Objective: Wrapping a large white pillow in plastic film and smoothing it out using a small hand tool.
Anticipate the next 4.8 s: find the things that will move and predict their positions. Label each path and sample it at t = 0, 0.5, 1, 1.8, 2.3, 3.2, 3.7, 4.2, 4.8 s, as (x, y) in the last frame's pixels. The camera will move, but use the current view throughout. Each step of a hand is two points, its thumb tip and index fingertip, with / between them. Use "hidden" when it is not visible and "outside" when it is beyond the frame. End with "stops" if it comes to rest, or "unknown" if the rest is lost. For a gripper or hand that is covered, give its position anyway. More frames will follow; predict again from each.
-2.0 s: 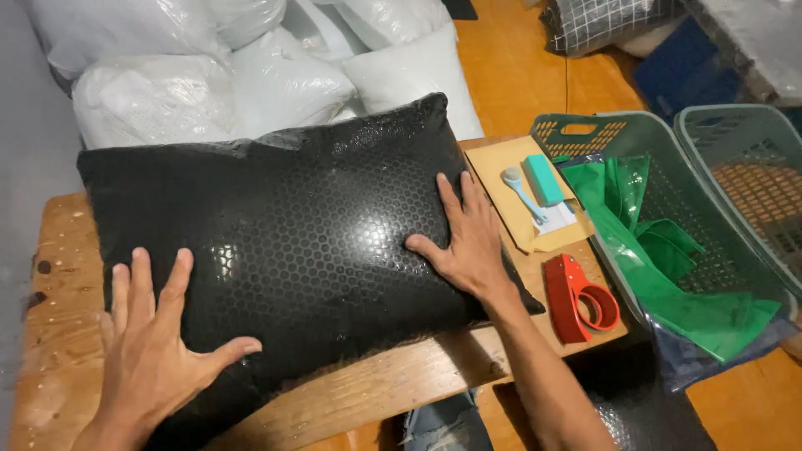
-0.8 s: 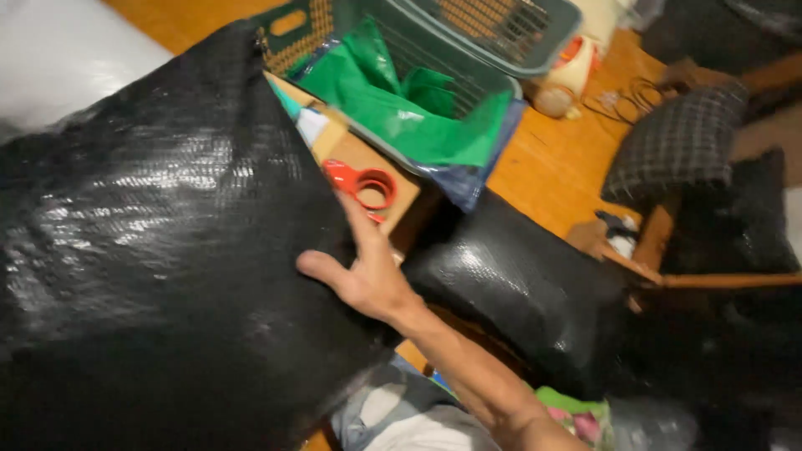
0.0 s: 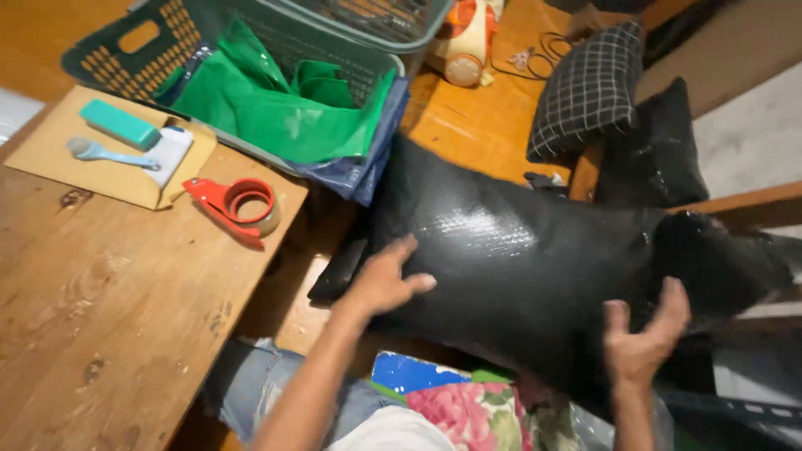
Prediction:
black bubble-wrapped pillow: (514, 269) (494, 272) (356, 288) stops
left hand: (429, 283)/(407, 235) (334, 335)/(338, 324) outside outside outside outside outside outside outside
right hand: (611, 305)/(656, 284) (545, 303)/(591, 271) (248, 345)/(240, 298) outside outside outside outside outside (32, 382)/(57, 300)

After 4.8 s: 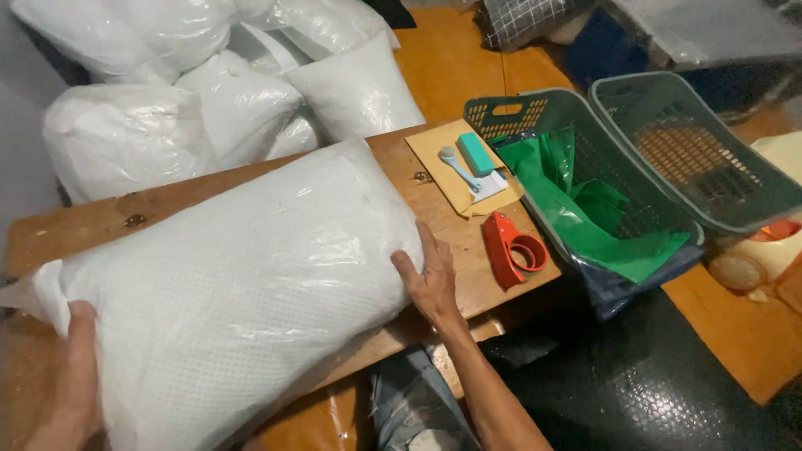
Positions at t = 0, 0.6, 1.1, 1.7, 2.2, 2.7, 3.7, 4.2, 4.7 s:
large white pillow in clear plastic: (244, 288) (259, 276) (270, 267) (252, 269) (249, 286) (242, 291) (246, 282) (255, 288) (252, 289)
teal hand brush: (475, 154) (475, 154) (475, 154) (459, 134) (392, 232) (384, 270) (441, 377) (439, 281) (408, 246)
red tape dispenser: (513, 249) (511, 243) (510, 211) (529, 230) stops
right hand: (399, 253)/(420, 220) (496, 266)/(515, 256) (508, 207)/(523, 199) (463, 149)/(471, 139) (415, 248)/(397, 219) (400, 289)/(395, 255) (461, 376)/(440, 361) (440, 294)/(453, 270) (409, 270)/(423, 231)

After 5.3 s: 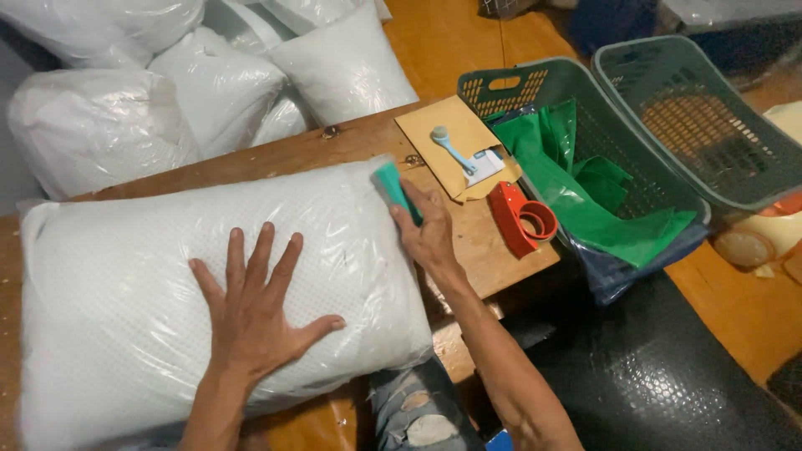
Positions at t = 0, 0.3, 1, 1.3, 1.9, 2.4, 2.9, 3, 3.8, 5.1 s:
teal hand brush: (396, 189) (361, 172) (402, 139) (405, 257) (388, 171) (395, 167) (377, 146) (362, 178) (365, 158) (385, 172)
right hand: (395, 207)/(405, 177) (365, 194)/(364, 164) (406, 154)/(416, 135) (415, 279)/(401, 244) (388, 189)/(396, 161) (402, 177)/(397, 170) (381, 157)/(376, 132) (369, 190)/(366, 160) (370, 162)/(375, 158) (392, 190)/(389, 158)

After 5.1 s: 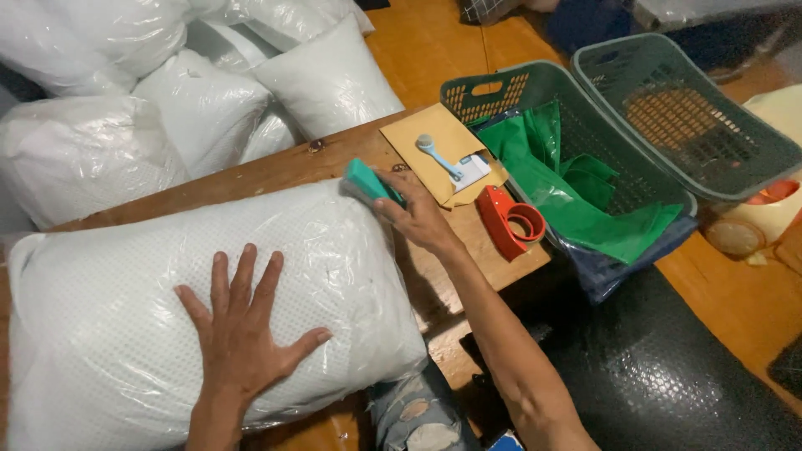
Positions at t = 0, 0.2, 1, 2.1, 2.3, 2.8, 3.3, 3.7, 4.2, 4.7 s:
large white pillow in clear plastic: (215, 313) (222, 313) (198, 309) (220, 304) (218, 305) (223, 302) (218, 301) (218, 298) (218, 301) (221, 306)
teal hand brush: (370, 183) (371, 263) (352, 344) (401, 254) (373, 224) (381, 189) (415, 382) (417, 333) (392, 283) (391, 270)
left hand: (327, 338)/(277, 257) (326, 334)/(277, 255) (308, 273)/(276, 220) (312, 273)/(276, 213) (312, 271)/(274, 214) (313, 274)/(274, 215) (311, 262)/(272, 212) (310, 258)/(272, 210) (313, 261)/(273, 209) (323, 268)/(275, 212)
right hand: (377, 200)/(374, 168) (387, 276)/(367, 245) (376, 348)/(351, 321) (414, 278)/(403, 241) (380, 245)/(377, 210) (384, 206)/(386, 183) (428, 395)/(408, 359) (408, 349)/(436, 328) (397, 302)/(401, 269) (394, 290)/(403, 262)

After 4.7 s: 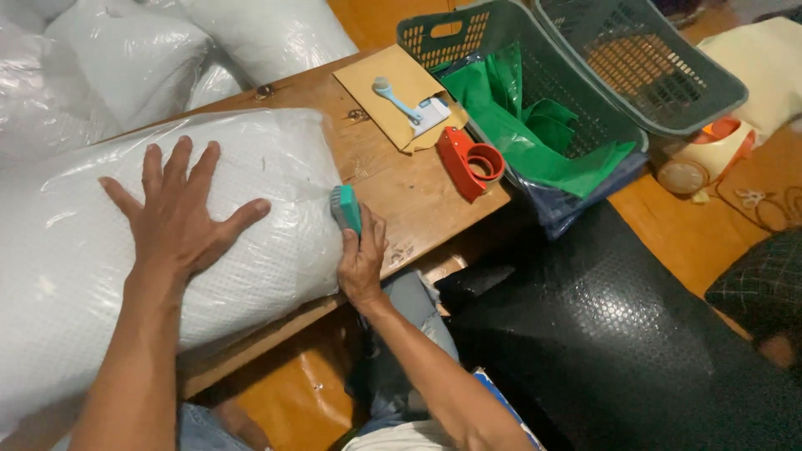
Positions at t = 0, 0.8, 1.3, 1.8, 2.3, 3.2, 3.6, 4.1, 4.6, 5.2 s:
large white pillow in clear plastic: (157, 244) (127, 273) (123, 258) (109, 242) (121, 242) (124, 244) (117, 252) (130, 241) (135, 248) (128, 252)
teal hand brush: (347, 209) (347, 197) (332, 157) (328, 126) (205, 308) (242, 162) (236, 101) (143, 352) (164, 118) (175, 77)
left hand: (268, 201)/(212, 146) (260, 203)/(199, 146) outside (50, 297)/outside (54, 309)/outside (106, 340)/(4, 361) (130, 350)/(6, 376) (142, 360)/(27, 385) (159, 357)/(40, 385) (24, 363)/outside
right hand: (351, 229)/(359, 202) (348, 218)/(361, 193) (333, 176)/(345, 155) (325, 145)/(339, 118) (227, 324)/(221, 283) (255, 187)/(254, 143) (251, 128)/(252, 86) (193, 353)/(137, 335) (182, 142)/(183, 105) (182, 100)/(190, 66)

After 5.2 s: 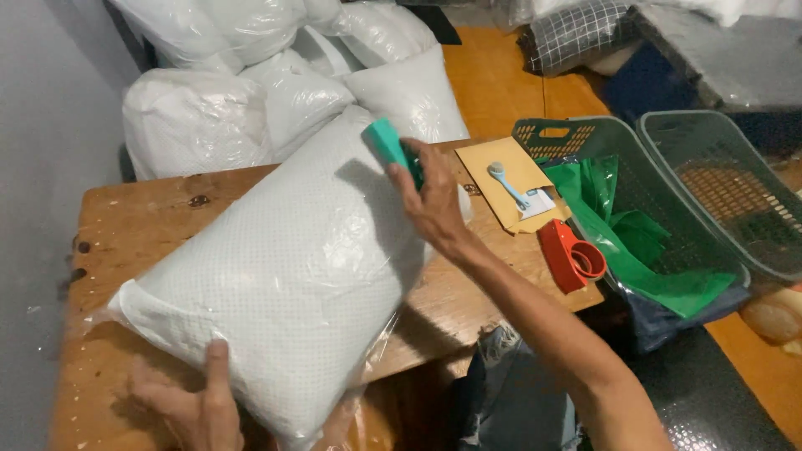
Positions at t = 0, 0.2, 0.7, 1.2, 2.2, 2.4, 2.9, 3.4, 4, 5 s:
large white pillow in clear plastic: (301, 269) (302, 269) (306, 264) (311, 258) (310, 280) stops
teal hand brush: (391, 148) (413, 120) (248, 300) (270, 296) (324, 126) (246, 217) (354, 85) (308, 208) (352, 164) (367, 251)
left hand: (216, 343)/(136, 363) (255, 305)/(138, 332) (291, 351)/(170, 364) (305, 360)/(178, 367) (321, 375)/(193, 374) (319, 375)/(196, 371) (315, 373)/(190, 371) (317, 374)/(197, 375) (307, 366)/(191, 366) (288, 352)/(188, 354)
right hand: (393, 166)/(400, 141) (416, 130)/(423, 110) (281, 322)/(259, 286) (293, 316)/(273, 285) (323, 126)/(342, 134) (274, 227)/(276, 217) (367, 96)/(365, 81) (323, 229)/(320, 200) (364, 187)/(368, 143) (376, 277)/(380, 239)

